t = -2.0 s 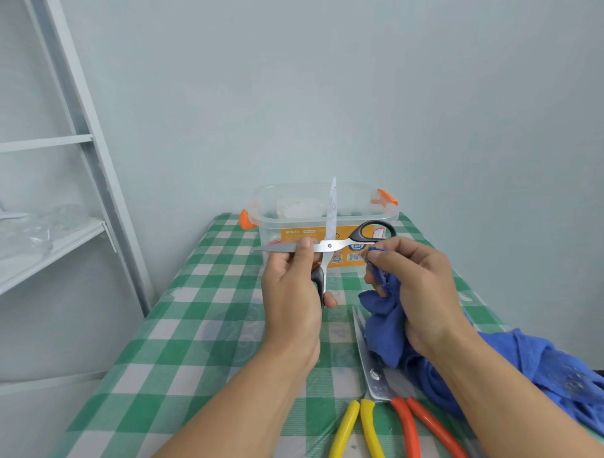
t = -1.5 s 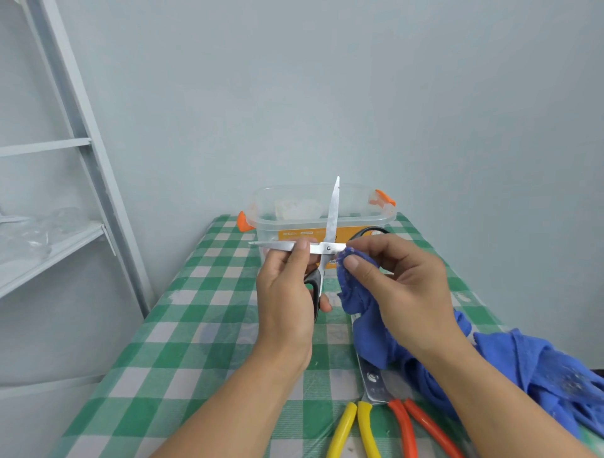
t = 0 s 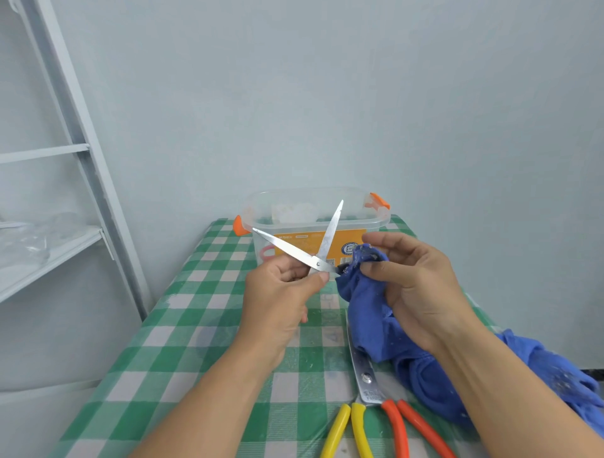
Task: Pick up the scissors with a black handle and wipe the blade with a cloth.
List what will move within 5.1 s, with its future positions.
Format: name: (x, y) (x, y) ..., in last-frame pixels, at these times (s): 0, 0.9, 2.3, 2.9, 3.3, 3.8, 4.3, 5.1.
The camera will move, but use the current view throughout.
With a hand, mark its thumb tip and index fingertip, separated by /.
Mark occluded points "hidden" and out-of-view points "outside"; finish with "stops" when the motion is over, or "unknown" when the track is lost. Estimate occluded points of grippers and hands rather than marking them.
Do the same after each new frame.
black-handled scissors: (318, 263) (324, 270) (327, 275) (328, 276) (327, 277) (333, 284) (340, 285) (332, 276)
blue cloth: (411, 359) (414, 357) (417, 367) (413, 371) (412, 371) (412, 371) (409, 371) (417, 366)
left hand: (327, 274)/(325, 258) (318, 291)/(331, 274) (330, 284)/(333, 279) (334, 285)/(338, 282) (334, 284)/(339, 283) (335, 290)/(343, 289) (340, 294)/(348, 289) (330, 283)/(337, 276)
right hand: (362, 275)/(361, 244) (362, 251)/(359, 258) (348, 274)/(339, 272) (344, 274)/(344, 270) (340, 272)/(351, 273) (338, 277)/(336, 287) (344, 267)/(346, 290) (359, 257)/(360, 258)

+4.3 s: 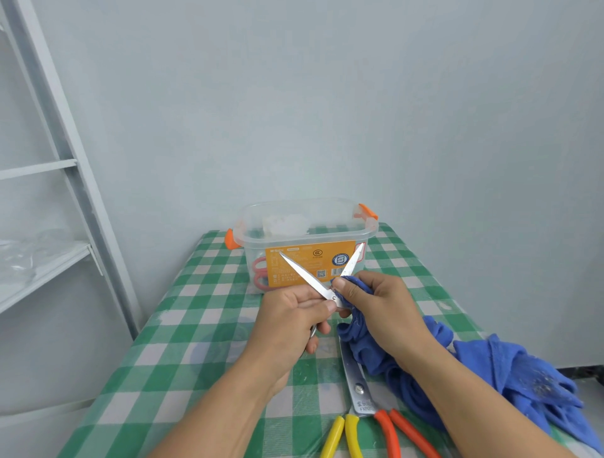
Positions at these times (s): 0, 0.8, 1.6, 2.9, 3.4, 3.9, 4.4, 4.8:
black-handled scissors: (332, 297) (324, 288) (323, 290) (323, 290) (314, 280) (320, 285) (324, 286) (327, 291)
blue cloth: (401, 381) (408, 375) (401, 378) (403, 376) (408, 369) (413, 368) (410, 379) (409, 377)
left hand: (333, 306)/(340, 301) (322, 295)/(329, 288) (326, 296)/(333, 292) (321, 289)/(331, 287) (310, 277)/(317, 270) (317, 285)/(326, 279) (326, 289)/(336, 281) (333, 297)/(343, 282)
right hand: (335, 280)/(338, 301) (349, 269)/(350, 271) (337, 288)/(332, 287) (356, 263)/(359, 258) (385, 248)/(380, 254) (374, 258)/(373, 252) (335, 281)/(348, 283) (337, 283)/(346, 291)

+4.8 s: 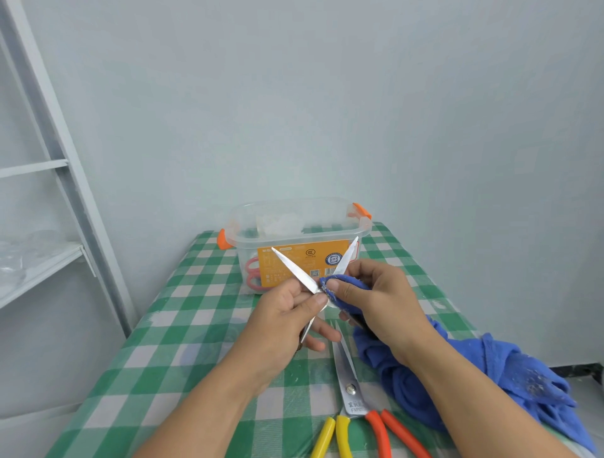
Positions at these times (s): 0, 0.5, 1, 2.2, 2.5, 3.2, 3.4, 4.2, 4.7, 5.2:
black-handled scissors: (318, 291) (330, 297) (322, 298) (332, 305) (328, 303) (337, 311) (338, 312) (331, 309) (338, 315) (332, 310)
blue cloth: (401, 378) (401, 382) (403, 377) (403, 380) (401, 380) (404, 378) (404, 376) (404, 376) (407, 377) (409, 368)
left hand: (324, 297)/(334, 282) (328, 297)/(335, 291) (324, 290)/(334, 294) (331, 299)/(340, 305) (330, 297)/(338, 305) (341, 304)/(351, 319) (340, 307)/(348, 318) (334, 304)/(340, 314) (340, 309)/(347, 320) (335, 304)/(341, 315)
right hand: (328, 283)/(338, 291) (341, 265)/(342, 280) (352, 257)/(351, 274) (365, 245)/(356, 261) (351, 257)/(356, 269) (361, 249)/(360, 254) (373, 244)/(371, 258) (346, 266)/(358, 257) (363, 250)/(358, 264) (397, 239)/(395, 262)

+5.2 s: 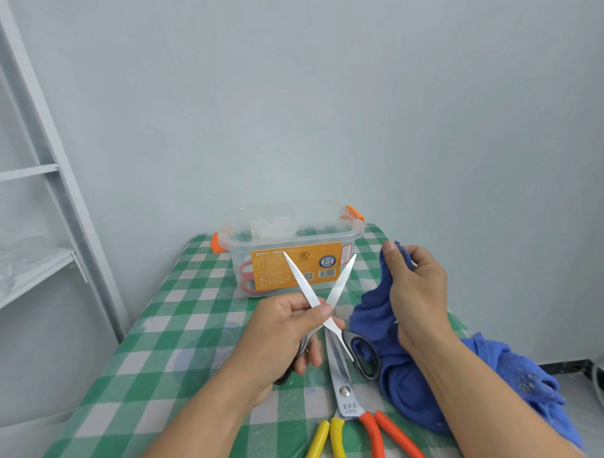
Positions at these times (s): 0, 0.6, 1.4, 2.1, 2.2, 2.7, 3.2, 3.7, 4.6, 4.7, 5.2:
black-handled scissors: (325, 313) (304, 298) (307, 294) (307, 255) (304, 254) (289, 267) (262, 266) (302, 286) (316, 293) (319, 296) (311, 296)
blue cloth: (401, 368) (400, 370) (396, 368) (391, 371) (388, 371) (389, 385) (394, 370) (389, 382) (387, 384) (386, 384) (388, 379)
left hand: (328, 306)/(334, 317) (298, 317)/(309, 291) (304, 303)/(309, 289) (271, 282)/(280, 255) (281, 275)/(288, 256) (292, 277)/(298, 274) (268, 273)/(276, 275) (309, 292)/(314, 296) (309, 301)/(308, 306) (312, 302)/(310, 308) (309, 300)/(307, 302)
right hand: (388, 241)/(387, 264) (362, 303)/(358, 257) (357, 290)/(342, 276) (333, 276)/(332, 278) (330, 278)/(329, 279) (313, 292)/(312, 291) (357, 272)/(351, 261) (304, 297)/(316, 278) (317, 271)/(323, 290) (322, 263)/(331, 293) (338, 257)/(351, 282)

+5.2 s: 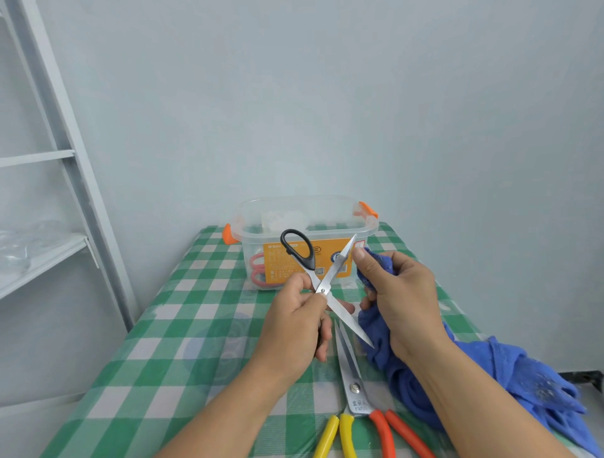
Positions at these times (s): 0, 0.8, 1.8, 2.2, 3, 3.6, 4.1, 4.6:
blue cloth: (401, 378) (395, 381) (437, 334) (439, 336) (398, 382) (399, 380) stops
right hand: (353, 252)/(366, 277) (320, 279)/(332, 283) (326, 268)/(330, 270) (321, 276)/(326, 280) (322, 275)/(331, 274) (336, 262)/(336, 278) (344, 251)/(344, 274) (330, 271)/(339, 269)

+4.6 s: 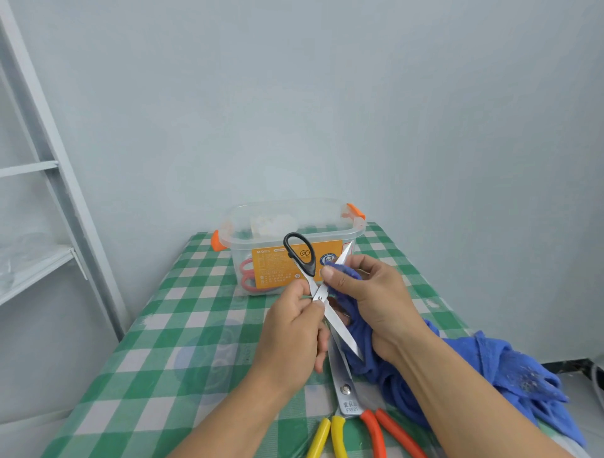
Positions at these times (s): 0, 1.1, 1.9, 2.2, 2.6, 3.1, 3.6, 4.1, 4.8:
blue cloth: (392, 380) (395, 371) (395, 373) (396, 373) (399, 369) (399, 371) (396, 373) (405, 369) (408, 367)
left hand: (313, 302)/(315, 307) (315, 299)/(319, 301) (322, 301)/(329, 307) (326, 303)/(335, 311) (321, 307)/(328, 306) (310, 298)/(315, 300) (322, 309)/(331, 307) (321, 313)/(328, 305) (307, 308)/(315, 306)
right hand: (318, 274)/(327, 272) (382, 233)/(365, 257) (346, 248)/(346, 261) (363, 230)/(351, 270) (393, 228)/(373, 261) (357, 247)/(348, 245) (350, 247)/(351, 260) (390, 236)/(396, 246) (349, 256)/(346, 249)

